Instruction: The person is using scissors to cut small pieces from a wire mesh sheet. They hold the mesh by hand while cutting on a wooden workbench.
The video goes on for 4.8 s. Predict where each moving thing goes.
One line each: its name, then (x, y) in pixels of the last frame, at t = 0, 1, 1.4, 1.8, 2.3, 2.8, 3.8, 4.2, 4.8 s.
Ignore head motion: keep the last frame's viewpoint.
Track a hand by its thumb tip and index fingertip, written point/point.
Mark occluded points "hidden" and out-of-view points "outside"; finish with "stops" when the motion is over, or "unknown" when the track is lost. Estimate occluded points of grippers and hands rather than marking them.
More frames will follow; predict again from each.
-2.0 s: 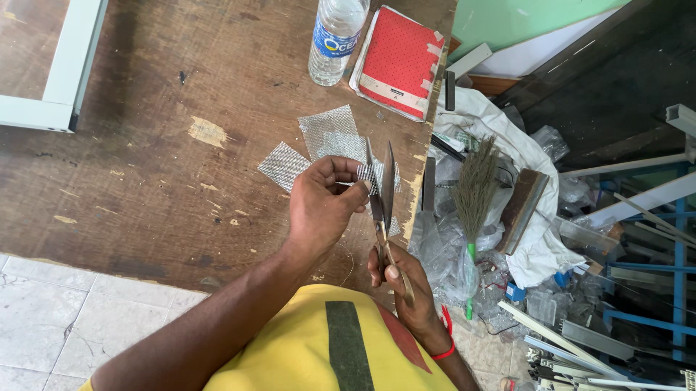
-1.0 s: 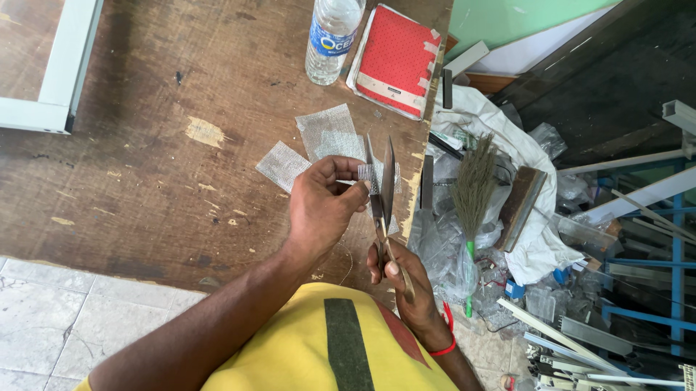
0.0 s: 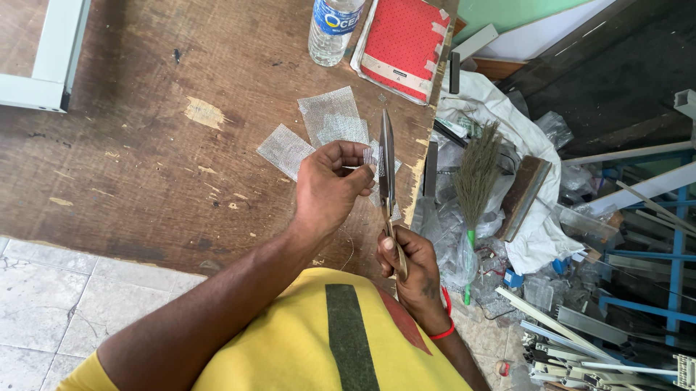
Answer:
left hand: (370, 169)/(368, 156) (374, 163)/(373, 150) (375, 164)/(373, 151) (376, 165)/(372, 150) (365, 161)/(366, 148) (367, 163)/(364, 147) (371, 172)/(362, 155) (371, 171)/(364, 157) (364, 165)/(353, 122)

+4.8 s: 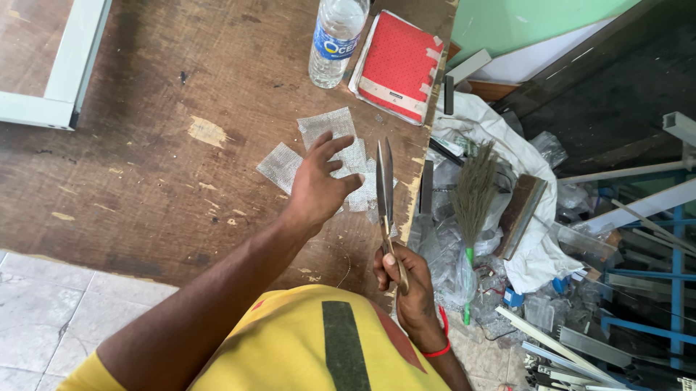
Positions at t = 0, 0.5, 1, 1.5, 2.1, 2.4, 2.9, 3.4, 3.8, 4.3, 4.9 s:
large metal scissors: (386, 222) (383, 225) (405, 224) (420, 235) (395, 229) (385, 231) (404, 224) (441, 203) (441, 188) (406, 220) (391, 209)
rectangular wire mesh piece: (281, 167) (281, 167) (281, 167) (281, 167) (311, 174) (329, 149) (358, 166) (401, 211) (399, 202) (383, 126) (419, 140)
left hand: (362, 179)/(352, 138) (355, 183)/(347, 152) (315, 165)/(310, 143) (314, 162)/(295, 109) (287, 166)/(283, 161) (312, 164)/(301, 149) (351, 170)/(349, 172) (360, 193)/(356, 190) (356, 178)/(355, 177) (344, 142)/(333, 126) (365, 160)/(354, 131)
right hand: (389, 255)/(378, 268) (387, 259)/(375, 271) (410, 257)/(390, 266) (422, 269)/(403, 276) (398, 265)/(382, 274) (393, 268)/(371, 269) (393, 252)/(381, 253) (401, 231)/(413, 219) (400, 217)/(410, 210) (415, 247)/(385, 247) (401, 247)/(370, 244)

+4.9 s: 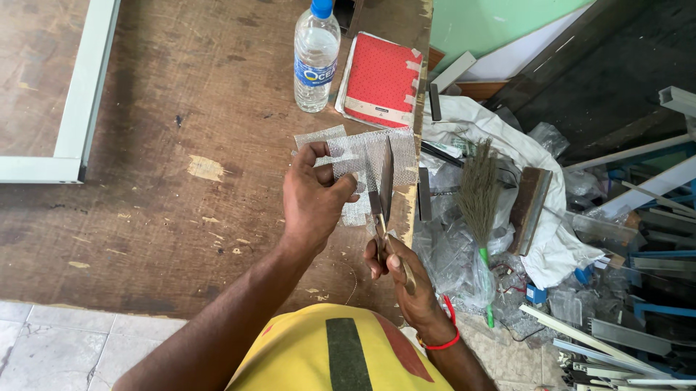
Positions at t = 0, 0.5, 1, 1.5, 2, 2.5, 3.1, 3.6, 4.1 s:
rectangular wire mesh piece: (371, 160) (373, 161) (369, 159) (357, 161) (341, 171) (345, 185) (346, 191) (346, 199) (339, 197)
left hand: (350, 176)/(337, 150) (352, 177)/(339, 153) (350, 179)/(336, 154) (349, 179)/(336, 154) (352, 162)/(349, 172) (356, 173)/(354, 180) (356, 182)/(355, 187) (355, 190)/(353, 195) (346, 188)/(343, 184)
right hand: (394, 255)/(367, 256) (394, 252)/(367, 251) (389, 249)/(370, 259) (382, 252)/(376, 269) (379, 258)/(372, 275) (378, 253)/(371, 269) (382, 252)/(371, 268) (382, 249)/(374, 266) (389, 251)/(378, 266)

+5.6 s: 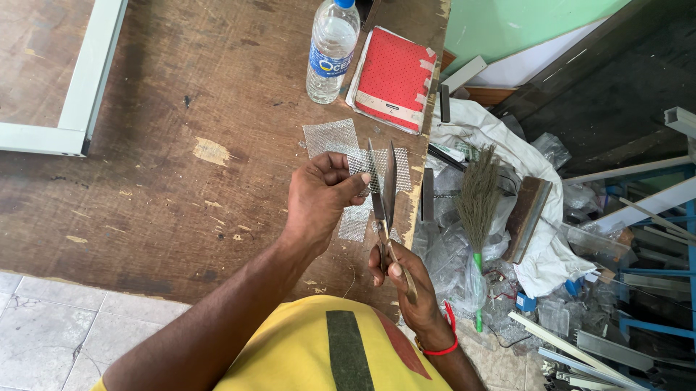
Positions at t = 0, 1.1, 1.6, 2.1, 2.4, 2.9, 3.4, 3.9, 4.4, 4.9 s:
rectangular wire mesh piece: (377, 172) (375, 174) (367, 176) (358, 172) (350, 168) (371, 174) (371, 178) (363, 177) (361, 177) (368, 190)
left hand: (366, 177)/(357, 169) (368, 180)/(358, 173) (365, 183)/(356, 175) (359, 177)/(358, 164) (351, 178)/(348, 150) (366, 180)/(358, 172) (365, 183)/(355, 172) (366, 184)/(355, 174) (363, 184)/(354, 176) (370, 198)/(362, 187)
right hand: (395, 265)/(372, 265) (387, 260)/(377, 273) (384, 259)/(381, 277) (389, 261)/(379, 273) (390, 267)/(374, 275) (385, 267)/(364, 266) (388, 263)/(366, 263) (385, 258)/(376, 272) (383, 257)/(377, 273) (390, 256)/(380, 270)

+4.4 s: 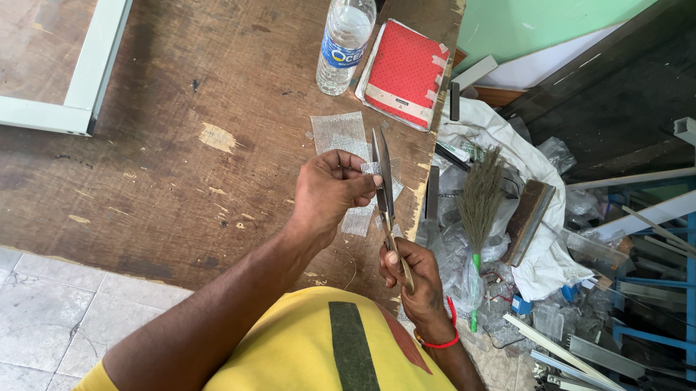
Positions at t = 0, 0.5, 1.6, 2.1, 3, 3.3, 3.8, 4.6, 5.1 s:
large metal scissors: (388, 217) (393, 215) (387, 227) (386, 221) (386, 220) (385, 220) (421, 227) (422, 231) (394, 237)
rectangular wire mesh piece: (372, 171) (379, 184) (377, 176) (379, 179) (378, 181) (378, 181) hidden hidden hidden
wire mesh offcut: (357, 220) (357, 220) (357, 220) (357, 220) (357, 220) (357, 220) (357, 220) (360, 182) (362, 158)
left hand: (375, 178)/(365, 169) (381, 192)/(372, 181) (372, 175)/(365, 162) (378, 182)/(366, 164) (378, 183)/(364, 168) (376, 183)/(365, 170) (338, 181)/(334, 157) (358, 204)/(357, 194) (357, 163)/(346, 167)
right hand: (391, 252)/(383, 268) (398, 252)/(386, 265) (392, 264)/(374, 267) (390, 258)/(375, 263) (391, 257)/(378, 269) (387, 254)/(381, 272) (420, 256)/(406, 271) (422, 258)/(406, 272) (398, 267)/(378, 274)

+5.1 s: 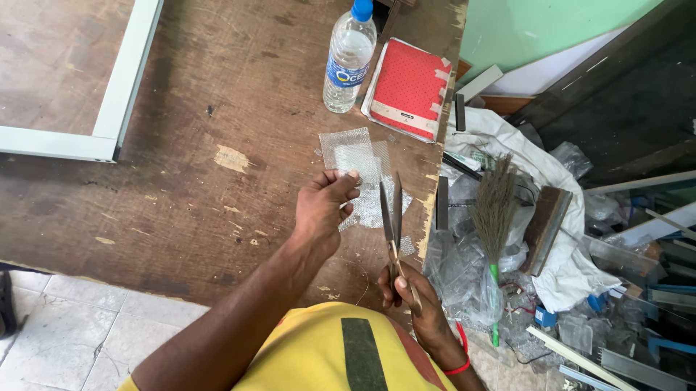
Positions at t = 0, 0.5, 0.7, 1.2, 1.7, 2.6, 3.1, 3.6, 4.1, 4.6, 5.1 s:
large metal scissors: (395, 245) (390, 228) (390, 228) (388, 229) (388, 227) (385, 233) (385, 235) (397, 233) (398, 239) (391, 231) (392, 229)
wire mesh offcut: (357, 171) (378, 173) (379, 175) (380, 178) (381, 177) (367, 188) (364, 190) (358, 180) (371, 174) (385, 185) (386, 190)
left hand: (355, 175)/(345, 179) (370, 186)/(362, 190) (371, 187)/(362, 190) (373, 189)/(364, 192) (374, 191)/(366, 194) (371, 173)/(372, 181) (368, 175)/(368, 183) (366, 175)/(365, 177) (364, 177)/(361, 177) (378, 189)/(375, 185) (378, 193)/(376, 190)
right hand: (399, 276)/(381, 283) (395, 264)/(374, 268) (396, 266)/(374, 267) (394, 264)/(374, 267) (394, 261)/(380, 272) (388, 265)/(383, 282) (384, 267)/(385, 287) (403, 263)/(389, 278) (404, 270)/(384, 277) (396, 264)/(375, 265) (399, 264)/(374, 260)

